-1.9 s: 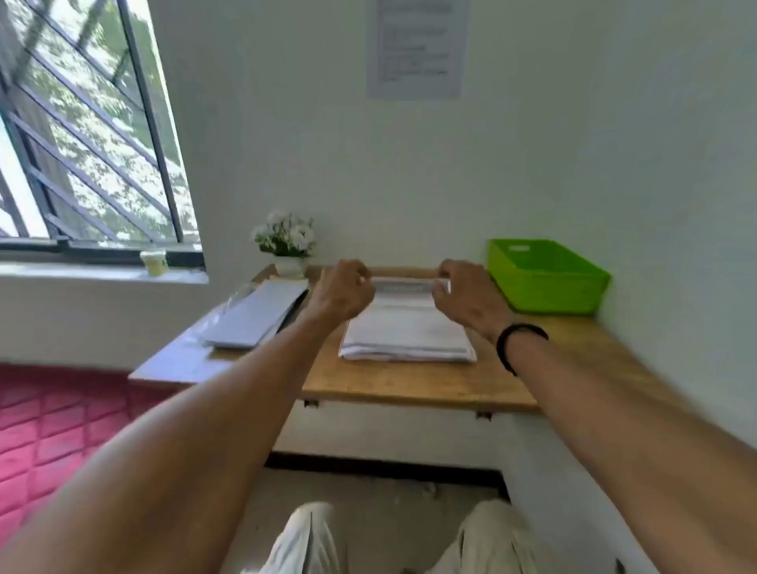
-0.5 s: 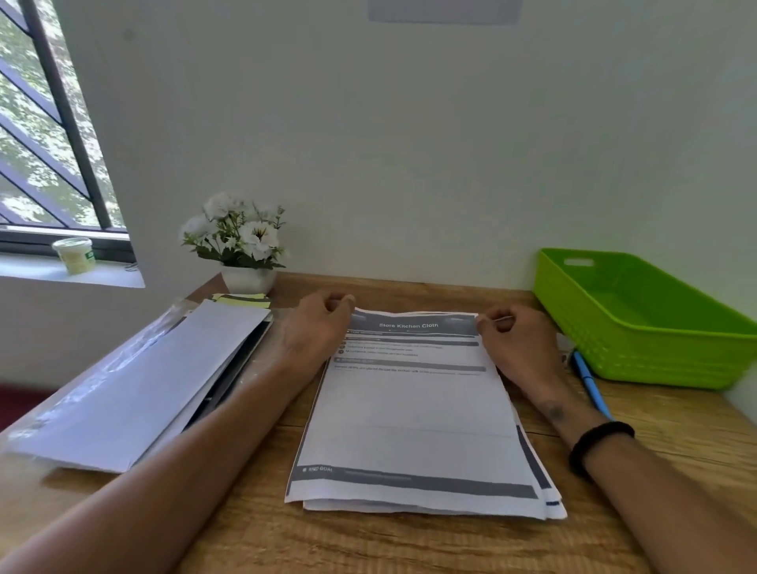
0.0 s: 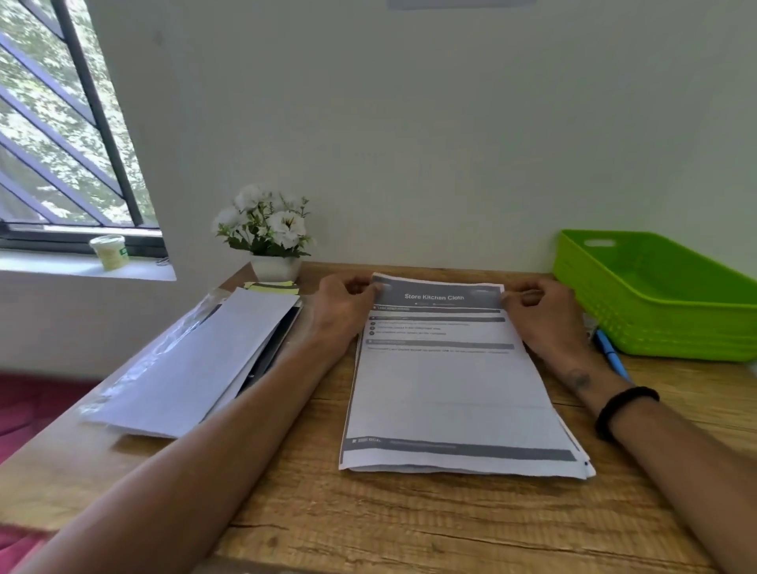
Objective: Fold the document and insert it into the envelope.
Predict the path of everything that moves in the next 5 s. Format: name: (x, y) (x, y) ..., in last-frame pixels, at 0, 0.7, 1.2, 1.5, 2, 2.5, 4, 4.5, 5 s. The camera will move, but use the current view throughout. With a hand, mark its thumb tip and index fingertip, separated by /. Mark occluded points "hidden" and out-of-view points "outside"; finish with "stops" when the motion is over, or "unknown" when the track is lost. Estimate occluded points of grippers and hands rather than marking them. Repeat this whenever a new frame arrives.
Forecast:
printed paper document: (447, 369) (443, 367) (444, 362) (438, 355) (442, 355) (438, 361) (423, 352) (448, 346) (443, 341)
left hand: (380, 282)/(377, 281) (391, 266)/(393, 282) (388, 290)/(397, 288) (380, 287)/(392, 289) (378, 284)/(381, 281) (370, 285)/(384, 285) (392, 288)/(381, 281) (415, 310)/(398, 289) (407, 305)/(400, 300)
right hand: (507, 293)/(510, 290) (503, 281)/(514, 275) (511, 277)/(516, 272) (501, 285)/(510, 271) (512, 287)/(520, 272) (515, 285)/(511, 282) (477, 290)/(490, 276) (486, 300)/(492, 286) (487, 297)/(492, 285)

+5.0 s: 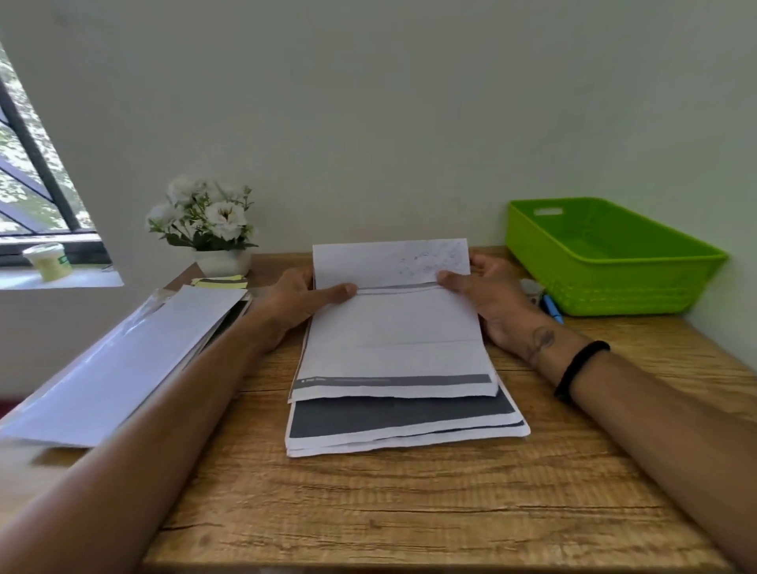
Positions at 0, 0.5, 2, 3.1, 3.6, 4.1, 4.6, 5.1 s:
printed paper document: (393, 322) (384, 313) (376, 313) (377, 287) (386, 292) (386, 286) (387, 293) (382, 280)
left hand: (355, 289)/(350, 285) (327, 272)/(336, 273) (301, 228)/(335, 261) (313, 270)/(313, 248) (325, 241)/(341, 264) (346, 263)/(338, 242) (385, 264)/(383, 260) (376, 253)/(375, 255)
right hand: (435, 274)/(440, 261) (436, 272)/(439, 257) (443, 264)/(435, 252) (434, 276)/(440, 260) (454, 276)/(444, 262) (445, 255)/(446, 243) (419, 264)/(416, 261) (414, 256)/(417, 256)

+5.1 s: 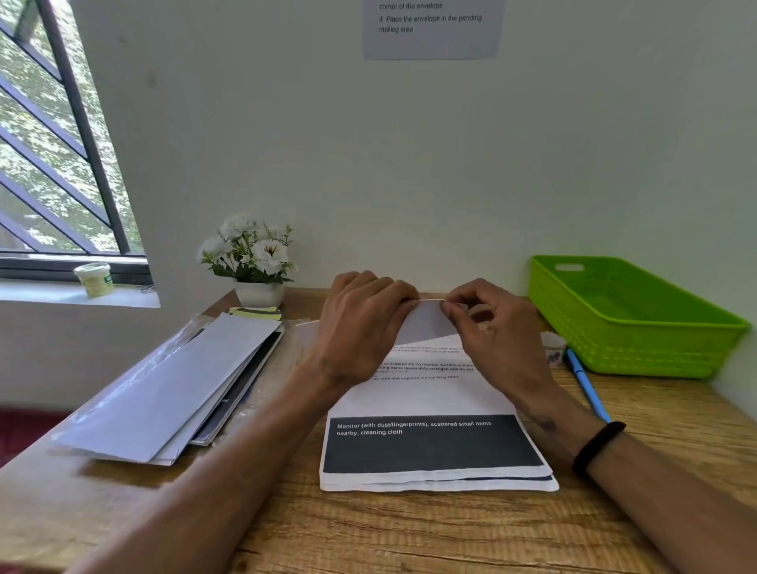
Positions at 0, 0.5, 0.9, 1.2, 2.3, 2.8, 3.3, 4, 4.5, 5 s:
printed paper document: (414, 323) (410, 306) (420, 334) (415, 319) (455, 328) (439, 380) (399, 329) (412, 319) (405, 353) (407, 354)
long white envelope: (180, 382) (180, 382) (180, 382) (180, 382) (180, 382) (180, 382) (180, 382) (180, 382) (180, 382) (162, 388)
left hand: (410, 298)/(408, 299) (356, 289)/(353, 286) (417, 316)/(415, 312) (391, 302)/(389, 302) (439, 325)/(442, 327) (404, 307)/(388, 310) (342, 291)/(337, 288) (351, 274)/(350, 280) (311, 315)/(273, 299) (298, 325)/(245, 305)
right hand: (446, 303)/(448, 303) (473, 292)/(475, 297) (434, 324)/(435, 323) (453, 304)/(455, 307) (477, 285)/(463, 296) (428, 326)/(422, 349) (456, 312)/(460, 328) (488, 295)/(484, 289) (463, 343)/(467, 328) (459, 335)/(462, 323)

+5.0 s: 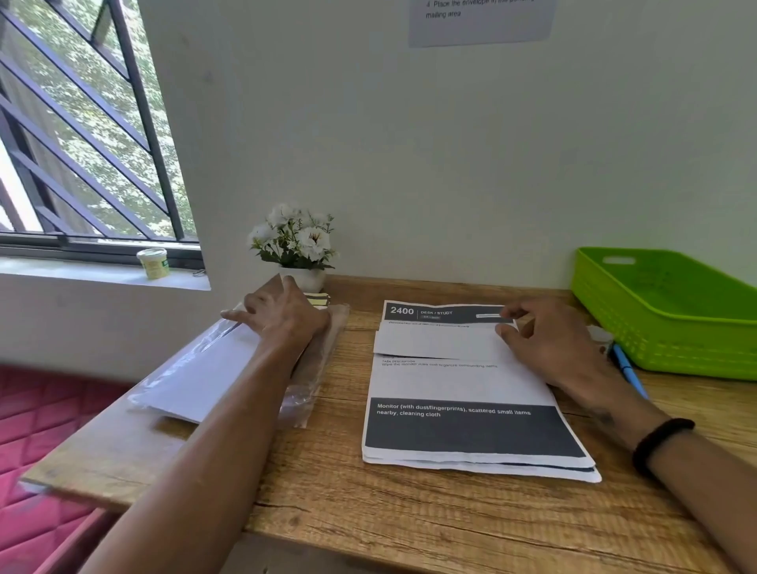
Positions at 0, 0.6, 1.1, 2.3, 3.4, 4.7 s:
long white envelope: (219, 361) (321, 336) (401, 326) (383, 326) (417, 304) (362, 261)
left hand: (339, 310)/(290, 289) (431, 301)/(399, 244) (478, 352)/(463, 263) (460, 352)/(461, 284) (452, 337)/(459, 263) (391, 297)/(360, 228)
right hand: (498, 325)/(502, 314) (485, 300)/(487, 306) (492, 309)/(488, 295) (484, 323)/(475, 318) (482, 306)/(482, 295) (494, 314)/(509, 307)

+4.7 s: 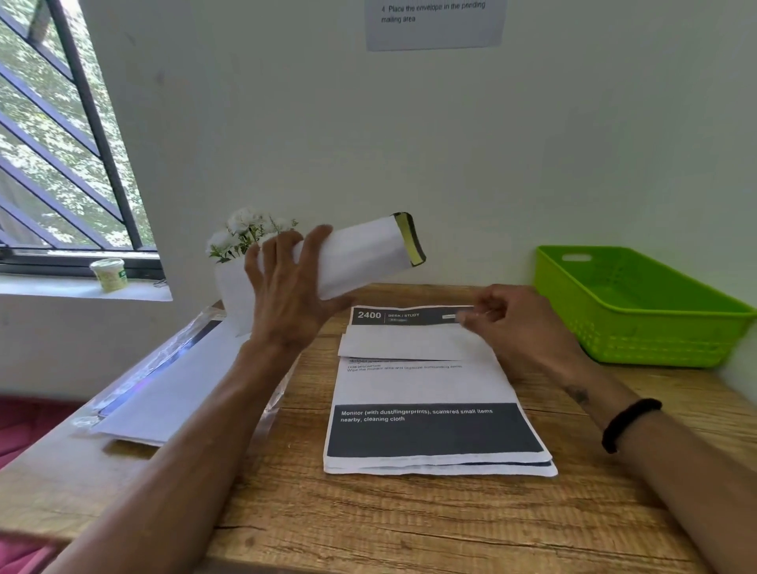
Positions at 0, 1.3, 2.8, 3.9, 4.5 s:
printed paper document: (416, 343) (459, 275) (463, 281) (452, 280) hidden
long white envelope: (319, 266) (314, 263) (325, 288) (348, 291) (365, 297)
left hand: (355, 302)/(321, 233) (324, 293)/(304, 232) (350, 321)/(340, 255) (366, 323)/(361, 256) (374, 330)/(379, 263)
right hand: (456, 315)/(471, 307) (511, 279)/(503, 270) (506, 280)/(496, 273) (465, 292)/(474, 285) (449, 309)/(432, 293)

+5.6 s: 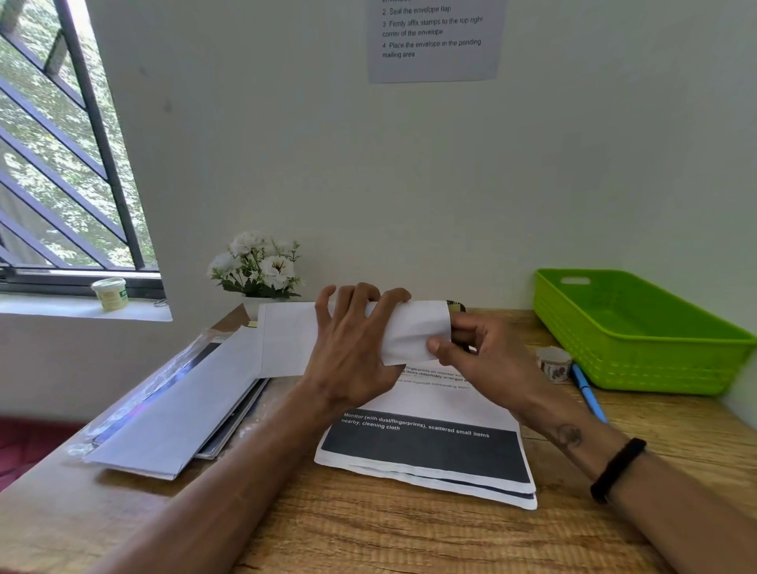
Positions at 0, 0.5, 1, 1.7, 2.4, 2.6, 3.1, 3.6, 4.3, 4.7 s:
long white envelope: (357, 335) (394, 371) (455, 402) (467, 453) (446, 460) (468, 459) (472, 455) (413, 428) (427, 393) (430, 396)
left hand: (403, 361)/(400, 298) (416, 309)/(403, 289) (434, 352)/(435, 340) (418, 340)/(416, 334) (423, 348)/(417, 334) (416, 347)/(411, 327) (402, 349)/(420, 336) (404, 307)/(421, 336) (369, 315)/(369, 327) (414, 355)/(397, 342)
right hand: (430, 340)/(420, 321) (470, 307)/(473, 287) (462, 319)/(477, 297) (441, 347)/(436, 329) (435, 351)/(437, 336) (448, 338)/(446, 320) (462, 329)/(461, 319) (439, 322)/(434, 314) (447, 359)/(452, 345) (444, 364)/(449, 354)

